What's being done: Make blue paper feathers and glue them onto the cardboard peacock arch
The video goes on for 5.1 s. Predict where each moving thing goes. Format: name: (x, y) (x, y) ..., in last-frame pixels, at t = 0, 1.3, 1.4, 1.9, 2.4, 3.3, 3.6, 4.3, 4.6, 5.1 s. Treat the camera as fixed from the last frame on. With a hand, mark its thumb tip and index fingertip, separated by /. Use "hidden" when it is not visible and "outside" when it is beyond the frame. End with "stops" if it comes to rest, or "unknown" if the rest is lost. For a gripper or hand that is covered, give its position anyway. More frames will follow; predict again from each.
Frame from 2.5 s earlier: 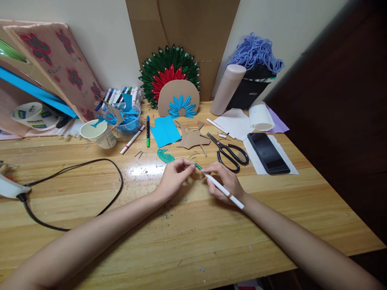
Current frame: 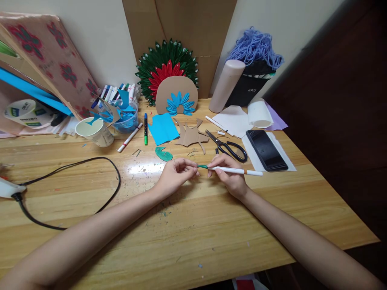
white marker with green tip: (233, 170) (239, 167) (253, 153) (277, 139) (285, 145) (296, 149) (328, 142) (308, 147) (296, 145) (280, 145)
thin cardboard strip: (198, 167) (198, 166) (198, 166) (198, 166) (198, 166) (199, 168) (199, 168) (199, 168) (219, 169) (225, 169)
left hand: (200, 169)/(197, 168) (200, 170)/(198, 168) (200, 170)/(197, 169) (200, 169)/(197, 168) (201, 168)/(195, 166) (201, 171)/(196, 168) (199, 170)/(195, 168) (201, 171)/(197, 169) (223, 170)/(216, 170) (227, 172)/(224, 172)
right hand: (213, 167)/(210, 168) (224, 157)/(217, 156) (238, 146)/(234, 141) (255, 148)/(271, 141) (263, 147)/(279, 144) (274, 146)/(290, 147) (311, 129)/(304, 138) (284, 140)/(294, 146) (294, 131)/(280, 129) (279, 141)/(269, 133)

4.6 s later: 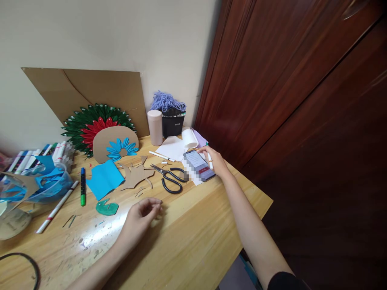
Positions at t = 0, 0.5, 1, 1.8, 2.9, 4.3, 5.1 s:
white marker with green tip: (210, 160) (205, 161) (214, 162) (197, 172) (176, 191) (184, 193) (184, 193)
thin cardboard strip: (161, 203) (169, 200) (169, 199) (165, 196) (160, 195) stops
left hand: (162, 204)/(161, 205) (169, 203)/(170, 202) (168, 203)/(170, 202) (165, 199)/(166, 197) (162, 197)/(165, 200) (160, 194)/(162, 194) (160, 194)/(164, 194)
right hand: (204, 151)/(199, 151) (204, 159)/(196, 155) (208, 158)/(205, 159) (187, 163)/(181, 162) (158, 197)/(165, 189) (169, 193)/(169, 192) (169, 194)/(168, 192)

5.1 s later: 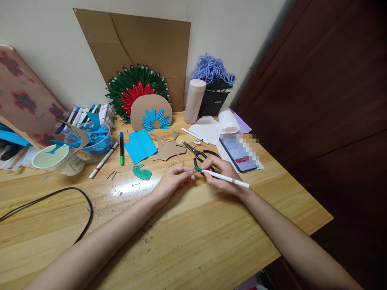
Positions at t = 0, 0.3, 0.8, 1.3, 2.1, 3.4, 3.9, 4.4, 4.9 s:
white marker with green tip: (224, 177) (223, 177) (222, 177) (222, 177) (222, 178) (222, 177) (222, 176) (213, 176) (213, 182)
thin cardboard strip: (195, 171) (194, 171) (194, 171) (194, 170) (193, 170) (193, 169) (193, 169) (195, 170) (187, 175)
left hand: (196, 171)/(198, 173) (196, 171)/(198, 172) (197, 172)/(199, 173) (197, 173)/(199, 172) (197, 172)/(198, 169) (197, 171)/(196, 173) (198, 170)/(197, 173) (197, 173)/(197, 176) (184, 178)/(185, 183)
right hand: (205, 174)/(204, 172) (204, 174)/(204, 172) (204, 174)/(204, 171) (204, 175)/(203, 172) (203, 174)/(203, 172) (203, 174)/(202, 172) (203, 170)/(201, 167) (200, 170)/(197, 168) (196, 174)/(196, 172)

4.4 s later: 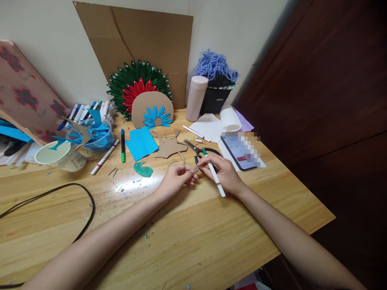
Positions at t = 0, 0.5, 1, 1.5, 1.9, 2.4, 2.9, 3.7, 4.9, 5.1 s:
white marker with green tip: (214, 174) (211, 182) (167, 228) (158, 227) (162, 220) (177, 213) (194, 179) (193, 162) (203, 166) (205, 175)
thin cardboard strip: (197, 168) (188, 172) (114, 181) (112, 176) (114, 176) stops
small white marker cap: (198, 140) (198, 140) (198, 140) (198, 140) (198, 140) (198, 140) (198, 140) (180, 153) (183, 165) hidden
left hand: (199, 171)/(198, 174) (185, 175)/(186, 180) (110, 186)/(114, 192) (106, 179)/(104, 181) (104, 176)/(106, 179) (105, 176)/(104, 177) (107, 177)/(110, 176) (177, 156)/(181, 155) (182, 167)/(182, 175) (183, 172)/(182, 182)
right hand: (201, 168)/(199, 166) (197, 172)/(197, 169) (168, 193)/(166, 195) (164, 191)/(161, 193) (167, 193)/(164, 195) (172, 185)/(163, 184) (187, 161)/(182, 159) (180, 158)/(187, 154) (186, 160)/(188, 166) (186, 168)/(184, 178)

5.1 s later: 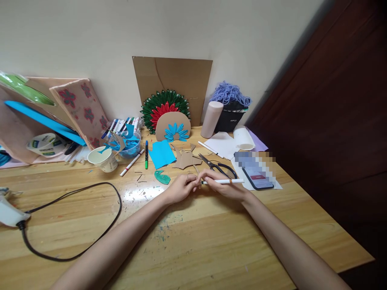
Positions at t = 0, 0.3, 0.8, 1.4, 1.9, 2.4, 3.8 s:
white marker with green tip: (223, 181) (227, 184) (226, 169) (208, 161) (208, 161) (208, 161) (179, 184)
green cardboard peacock body cutout: (162, 177) (162, 177) (162, 177) (163, 178) (164, 173) (149, 196) (97, 203)
left hand: (199, 182)/(198, 191) (204, 186)/(197, 197) (184, 174)/(185, 168) (163, 182)/(156, 174) (161, 169)/(157, 171) (149, 187)/(141, 189) (86, 194)/(105, 205)
right hand: (204, 178)/(200, 187) (203, 183)/(199, 191) (218, 165)/(214, 162) (218, 167)/(209, 165) (217, 167)/(208, 166) (217, 164)/(205, 158) (93, 206)/(101, 203)

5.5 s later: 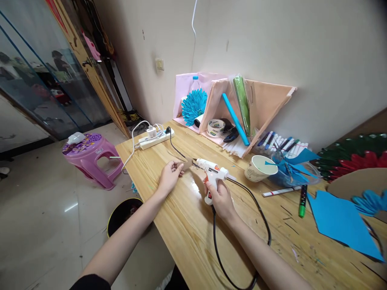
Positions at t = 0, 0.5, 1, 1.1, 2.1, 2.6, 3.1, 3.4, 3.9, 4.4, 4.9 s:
thin cardboard strip: hidden hidden hidden hidden hidden hidden hidden (296, 216) (296, 216) (340, 231) (331, 242)
green cardboard peacock body cutout: (187, 164) (187, 165) (187, 164) (187, 165) (186, 163) (182, 155) (266, 174) (289, 193) (280, 200) (295, 215) (296, 228)
white hot glue gun: (212, 173) (211, 173) (211, 173) (211, 173) (211, 174) (199, 152) stops
left hand: (187, 164)/(182, 165) (186, 165)/(182, 166) (186, 165)/(182, 166) (186, 165)/(182, 166) (184, 163)/(181, 164) (180, 163)/(182, 156) (252, 184)/(260, 174) (285, 195)/(279, 195) (280, 200)/(270, 198) (295, 216)/(285, 214) (292, 219)/(286, 223)
right hand: (207, 180)/(205, 184) (207, 181)/(206, 187) (207, 181)/(207, 189) (207, 181)/(207, 189) (207, 181)/(206, 188) (196, 160)/(198, 160) (231, 192)/(226, 183) (318, 229)/(313, 229) (306, 225)/(304, 230) (352, 237)/(341, 233) (347, 251)/(336, 246)

